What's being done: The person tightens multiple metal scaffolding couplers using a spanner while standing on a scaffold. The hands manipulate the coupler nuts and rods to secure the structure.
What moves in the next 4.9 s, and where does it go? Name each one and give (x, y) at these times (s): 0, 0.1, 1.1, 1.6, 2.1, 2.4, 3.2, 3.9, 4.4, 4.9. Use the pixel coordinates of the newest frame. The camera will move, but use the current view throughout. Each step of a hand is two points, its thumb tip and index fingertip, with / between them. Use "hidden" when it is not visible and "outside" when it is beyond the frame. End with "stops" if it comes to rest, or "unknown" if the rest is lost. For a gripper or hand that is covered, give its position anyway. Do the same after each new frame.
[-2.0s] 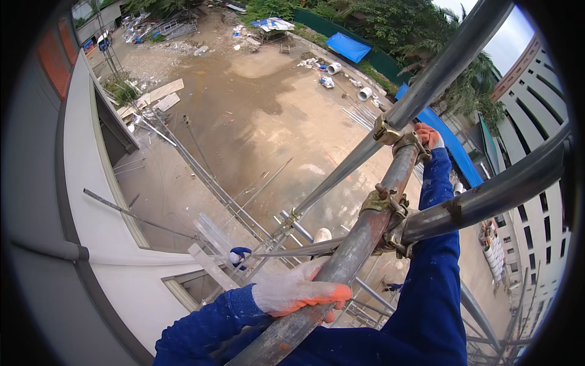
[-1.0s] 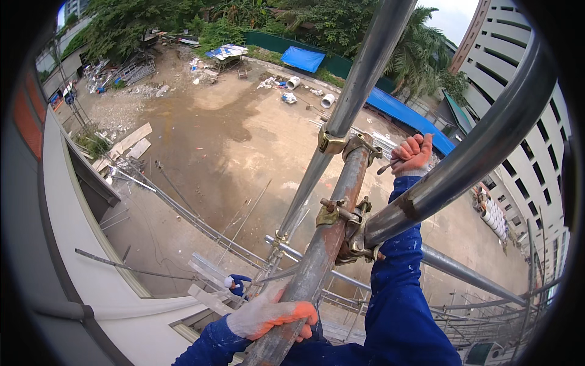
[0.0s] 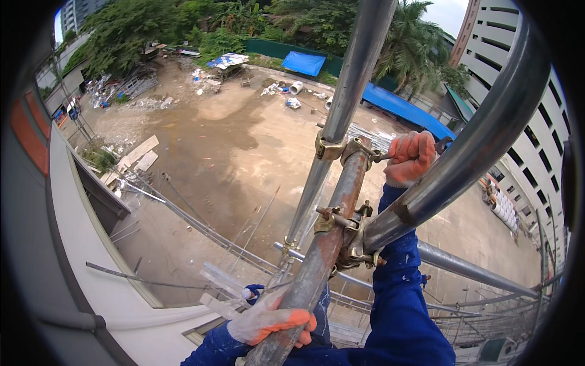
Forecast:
metal combination spanner: (413, 149) (399, 130) (412, 151) (406, 159) (377, 141) (387, 145) (413, 152) (382, 138) (392, 152) (412, 152)
right hand: (431, 132)/(419, 151) (409, 104)/(409, 119) (422, 137)/(423, 128) (426, 158)/(419, 142) (374, 123)/(374, 123) (393, 125)/(383, 124) (432, 147)/(422, 143) (382, 111)/(384, 115) (407, 128)/(401, 129) (426, 143)/(428, 138)

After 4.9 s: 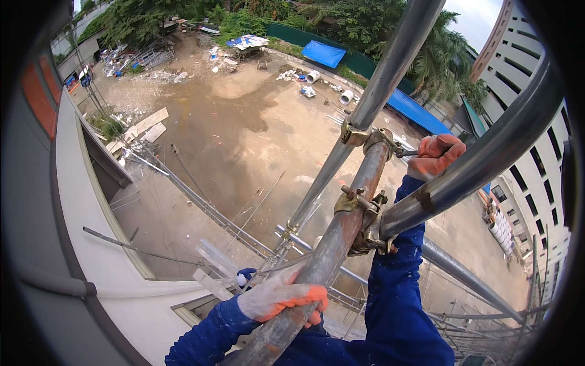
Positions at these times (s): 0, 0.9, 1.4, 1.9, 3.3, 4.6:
metal combination spanner: (430, 151) (426, 132) (398, 145) (432, 148) stops
right hand: (444, 145)/(446, 140) (444, 114)/(432, 115) (395, 130)/(393, 131) (458, 142)/(447, 142) (458, 138)/(448, 133) (453, 129)/(447, 124)

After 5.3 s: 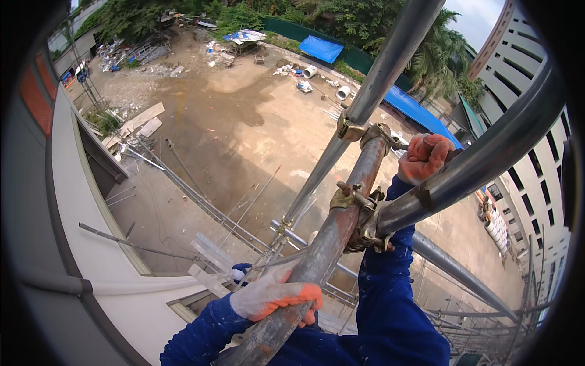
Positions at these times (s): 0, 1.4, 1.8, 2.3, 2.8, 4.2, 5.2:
metal combination spanner: (428, 149) (430, 146) (426, 150) (425, 130) (416, 138) (399, 136) (429, 138)
right hand: (445, 145)/(431, 137) (446, 134)/(448, 133) (440, 147)/(432, 139) (446, 110)/(435, 106) (431, 117)/(423, 118) (391, 118)/(395, 119) (450, 126)/(443, 121)

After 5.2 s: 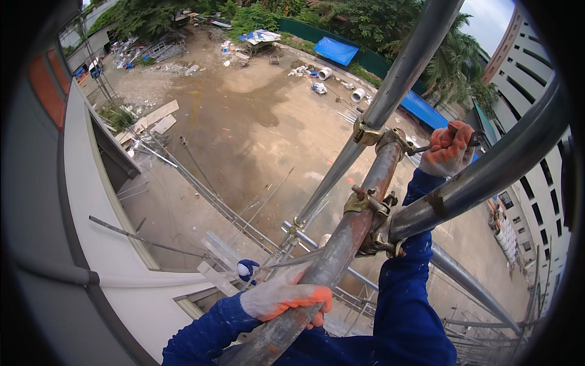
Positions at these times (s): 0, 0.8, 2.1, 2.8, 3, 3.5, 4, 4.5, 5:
metal combination spanner: (442, 145) (419, 133) (441, 150) (421, 129) (414, 132) (417, 132) (424, 134) (439, 135) (439, 153)
right hand: (463, 133)/(456, 128) (427, 104)/(421, 108) (455, 141)/(446, 140) (431, 95)/(427, 99) (423, 102)/(417, 105) (426, 99)/(416, 100) (433, 98)/(423, 98) (462, 104)/(452, 98) (463, 133)/(457, 119)

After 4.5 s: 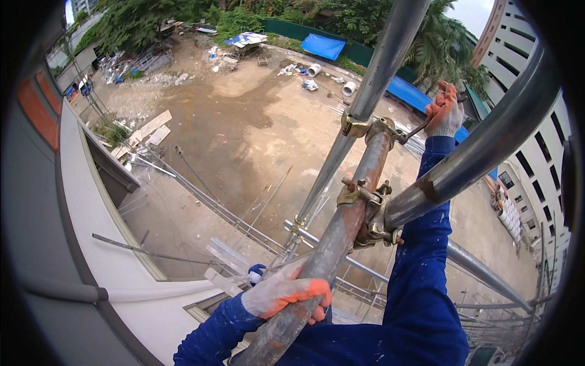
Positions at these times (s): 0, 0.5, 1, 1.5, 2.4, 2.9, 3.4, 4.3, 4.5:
metal combination spanner: (429, 120) (429, 137) (429, 123) (418, 111) hidden hidden (426, 122) (425, 110) (414, 116)
left hand: (323, 284)/(326, 273) (322, 283)/(327, 271) (321, 283)/(327, 270) (331, 281)/(333, 265) (329, 282)/(333, 271) (326, 279)/(331, 268) (321, 280)/(324, 274) (322, 283)/(328, 266) (328, 276)/(335, 263)
right hand: (449, 86)/(439, 81) (452, 115)/(445, 102) (451, 93)/(441, 86) (414, 85)/(409, 87) (399, 93)/(397, 94) (394, 101)/(395, 104) (453, 87)/(451, 84) (430, 76)/(421, 73) (413, 84)/(406, 88)

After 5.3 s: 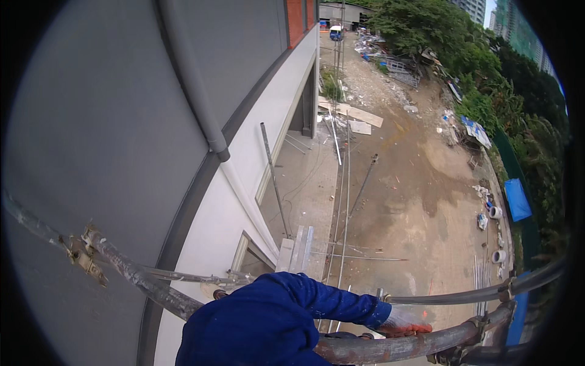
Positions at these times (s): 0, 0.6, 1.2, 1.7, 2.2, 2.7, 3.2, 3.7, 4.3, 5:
metal combination spanner: (508, 313) (484, 286) (467, 291) (474, 302) (477, 312) (464, 313) (454, 311) (458, 306) (455, 308) (454, 308)
left hand: (420, 328)/(417, 342) (501, 302)/(506, 296) (463, 295)/(456, 296) (463, 304)/(464, 292) (462, 318)/(453, 313) (454, 320)/(453, 311) (442, 317)/(448, 308) (446, 311)/(449, 303) (444, 311)/(443, 305) (443, 315)/(439, 303)
right hand: (521, 278)/(522, 272) (445, 269)/(464, 254) unknown

